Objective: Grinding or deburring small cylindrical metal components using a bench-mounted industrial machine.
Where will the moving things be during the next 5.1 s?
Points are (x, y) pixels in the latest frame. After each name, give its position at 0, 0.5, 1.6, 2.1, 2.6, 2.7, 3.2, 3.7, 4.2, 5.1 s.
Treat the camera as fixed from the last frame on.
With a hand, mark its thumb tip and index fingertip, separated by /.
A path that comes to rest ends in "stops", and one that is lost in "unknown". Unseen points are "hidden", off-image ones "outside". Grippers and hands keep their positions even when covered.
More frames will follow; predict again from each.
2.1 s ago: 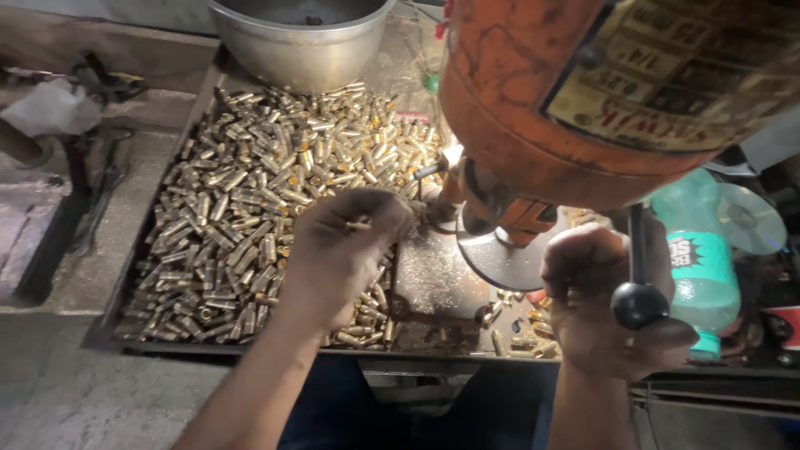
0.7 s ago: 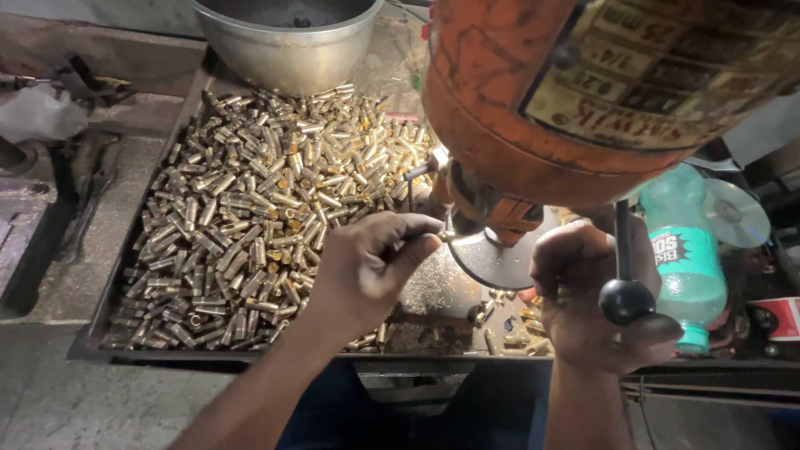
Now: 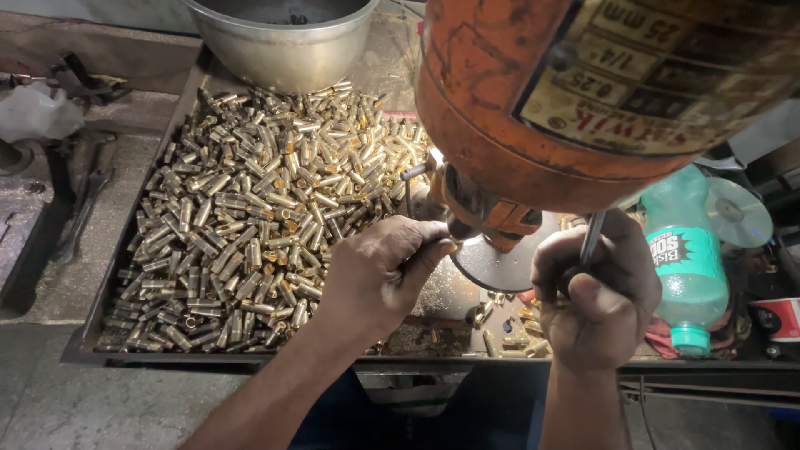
drill press feed lever with black ball knob: (580, 273) (617, 296) (625, 298) (631, 299) (630, 296) (632, 299) (618, 295) (644, 306) (643, 312) (608, 291)
small brass cylinder: hidden hidden (410, 243) (443, 234) hidden hidden hidden hidden hidden hidden
handful of brass cylinders: hidden hidden hidden hidden (311, 242) (302, 252) (267, 11) hidden hidden hidden
left hand: (447, 249)/(442, 230) (448, 249)/(444, 230) (408, 252)/(407, 233) (428, 253)/(435, 227) (311, 177)/(318, 189) (314, 170)/(321, 185) outside (308, 144)/(297, 132) (338, 173)/(336, 159) (456, 251)/(452, 232)
right hand: (587, 273)/(587, 203) (658, 322)/(583, 204) (685, 345)/(593, 200) (697, 344)/(598, 193) (693, 345)/(601, 197) (695, 343)/(605, 190) (684, 320)/(581, 218) (714, 348)/(610, 217) (730, 356)/(614, 213) (639, 303)/(634, 265)

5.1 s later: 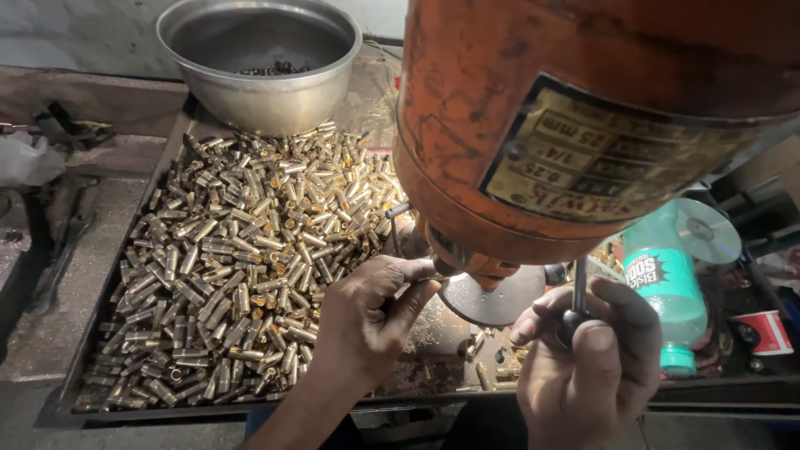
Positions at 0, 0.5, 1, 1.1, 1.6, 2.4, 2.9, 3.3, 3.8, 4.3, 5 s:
drill press feed lever with black ball knob: (576, 321) (564, 306) (608, 335) (609, 335) (607, 330) (605, 335) (603, 334) (598, 334) (553, 309) (571, 321) (600, 326)
small brass cylinder: (439, 281) (441, 283) (435, 275) (415, 265) hidden hidden hidden hidden hidden hidden hidden
small brass cylinder: hidden hidden hidden hidden hidden (405, 293) (427, 277) (431, 280) (435, 285) (438, 280) hidden
left hand: (434, 287)/(429, 268) (435, 291)/(431, 270) (427, 288)/(428, 268) (393, 278)/(393, 259) (333, 292)/(330, 295) (397, 284)/(401, 275) (425, 291)/(416, 271) (429, 291)/(424, 269) (432, 293)/(426, 271) (433, 291)/(430, 272) (335, 302)/(333, 287)
right hand: (604, 332)/(599, 294) (583, 314)/(575, 276) (682, 397)/(556, 271) (683, 385)/(551, 268) (667, 381)/(543, 271) (676, 393)/(535, 267) (671, 376)/(534, 265) (665, 374)/(534, 268) (570, 317)/(557, 267) (593, 326)/(549, 263) (651, 378)/(538, 260)

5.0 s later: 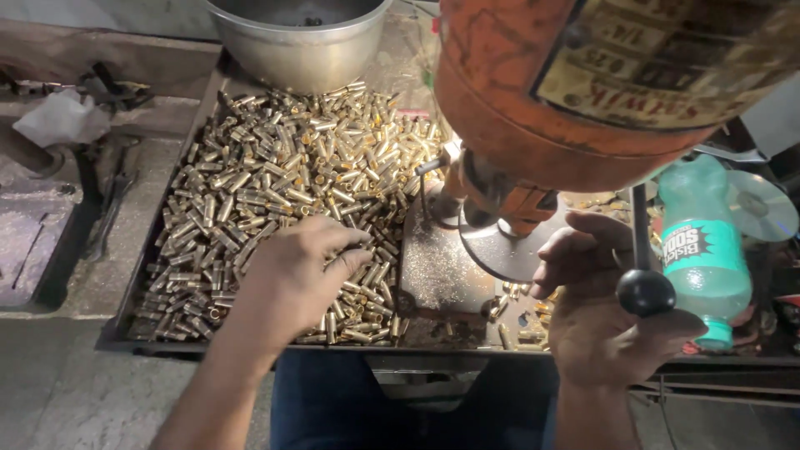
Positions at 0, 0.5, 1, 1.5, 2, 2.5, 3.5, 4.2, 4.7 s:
drill press feed lever with black ball knob: (645, 286) (645, 290) (643, 290) (631, 289) (590, 262) (643, 290) (644, 292) (605, 276) (590, 262)
small brass cylinder: hidden hidden (437, 236) (465, 237) (466, 237) (447, 226) hidden hidden hidden
small brass cylinder: hidden hidden hidden hidden hidden hidden (427, 234) (463, 236) (464, 238)
left hand: (367, 257)/(364, 243) (353, 236)/(356, 233) (436, 244)/(426, 229) (462, 243)/(455, 223) (459, 243)/(457, 223) (436, 234)/(436, 216) (425, 240)/(421, 222) (460, 244)/(454, 226) (458, 245)/(454, 226)
right hand: (704, 335)/(579, 221) (701, 338)/(579, 226) (707, 335)/(579, 222) (673, 307)/(591, 214) (603, 275)/(599, 228) (705, 334)/(588, 213) (701, 330)/(587, 218) (627, 285)/(591, 218) (601, 273)/(591, 227)

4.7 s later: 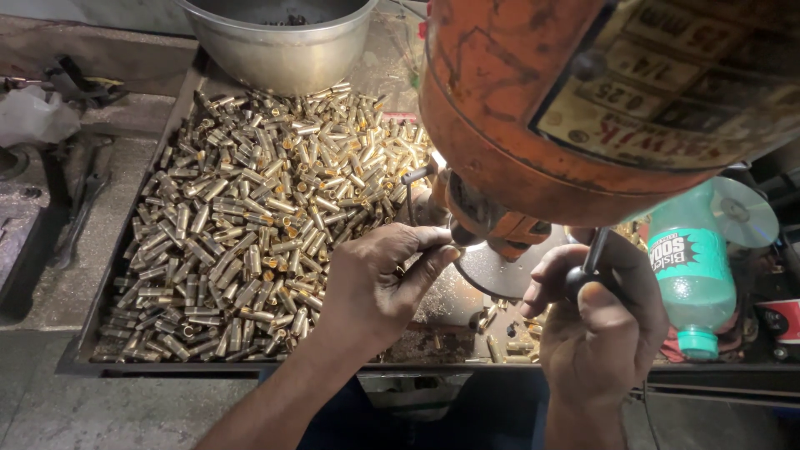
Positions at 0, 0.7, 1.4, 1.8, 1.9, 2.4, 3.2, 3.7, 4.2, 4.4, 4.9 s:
drill press feed lever with black ball knob: (586, 276) (639, 306) (634, 307) (641, 308) (642, 308) (611, 298) (636, 306) (646, 306) (639, 309) stops
small brass cylinder: hidden hidden hidden (432, 239) (443, 241) (455, 245) (455, 244) hidden hidden hidden hidden
small brass cylinder: hidden hidden hidden hidden hidden hidden hidden hidden hidden (373, 236) (446, 245)
left hand: (450, 258)/(446, 237) (336, 205)/(336, 203) (348, 230)/(346, 227) (431, 253)/(425, 242) (436, 253)/(435, 235) (451, 253)/(445, 239) (450, 255)/(447, 237) (328, 200)/(333, 199) (344, 256)/(343, 249) (370, 247)/(361, 242) (443, 257)/(442, 233)
right hand: (597, 289)/(586, 239) (702, 352)/(584, 227) (702, 358)/(578, 231) (705, 360)/(581, 230) (708, 356)/(581, 230) (650, 315)/(583, 233) (679, 334)/(579, 236) (714, 358)/(584, 232) (705, 358)/(580, 235) stops

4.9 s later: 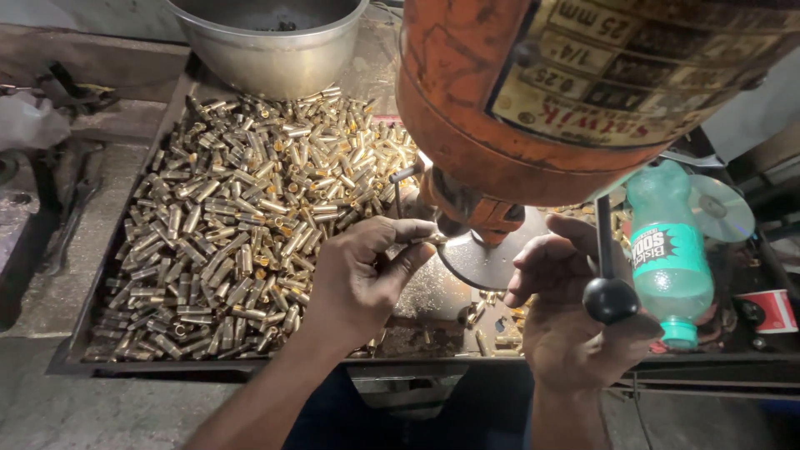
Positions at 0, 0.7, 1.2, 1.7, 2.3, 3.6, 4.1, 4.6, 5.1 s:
drill press feed lever with black ball knob: (609, 294) (562, 265) (616, 292) (612, 292) (609, 295) (561, 265) (610, 297) (603, 293) (610, 294)
small brass cylinder: hidden hidden hidden hidden (392, 239) (441, 245) hidden hidden hidden
left hand: (429, 251)/(428, 229) (436, 255)/(433, 234) (406, 238)/(406, 221) (333, 231)/(320, 221) (384, 245)/(379, 226) (436, 251)/(432, 234) (326, 189)/(329, 195) (289, 217)/(277, 224) (388, 238)/(390, 230)
right hand: (666, 336)/(558, 222) (569, 278)/(559, 228) (676, 333)/(560, 226) (669, 332)/(563, 220) (665, 340)/(558, 224) (571, 276)/(560, 227) (665, 333)/(570, 220) (662, 333)/(561, 221) (670, 333)/(560, 224)

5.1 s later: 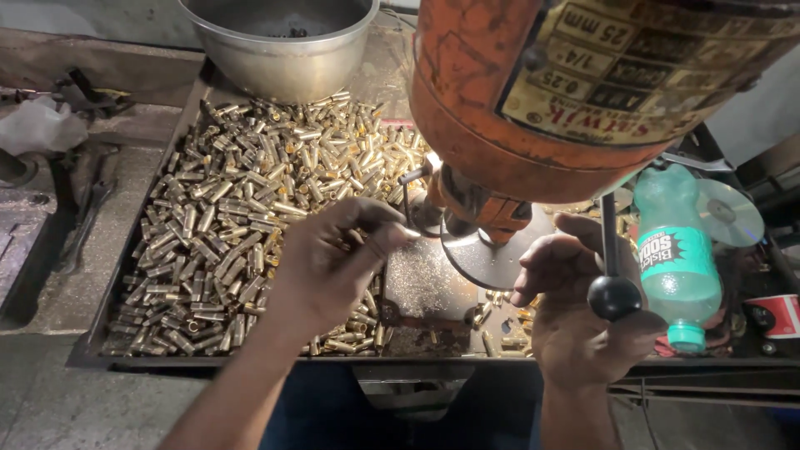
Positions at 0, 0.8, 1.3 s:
drill press feed lever with black ball knob: (614, 291) (568, 271) (563, 265)
small brass cylinder: (409, 234) (447, 245) (447, 246)
left hand: (398, 237)/(399, 230) (443, 252)/(438, 233) (441, 253)/(438, 234)
right hand: (671, 326)/(565, 224) (588, 282)/(564, 236) (576, 277)/(559, 235)

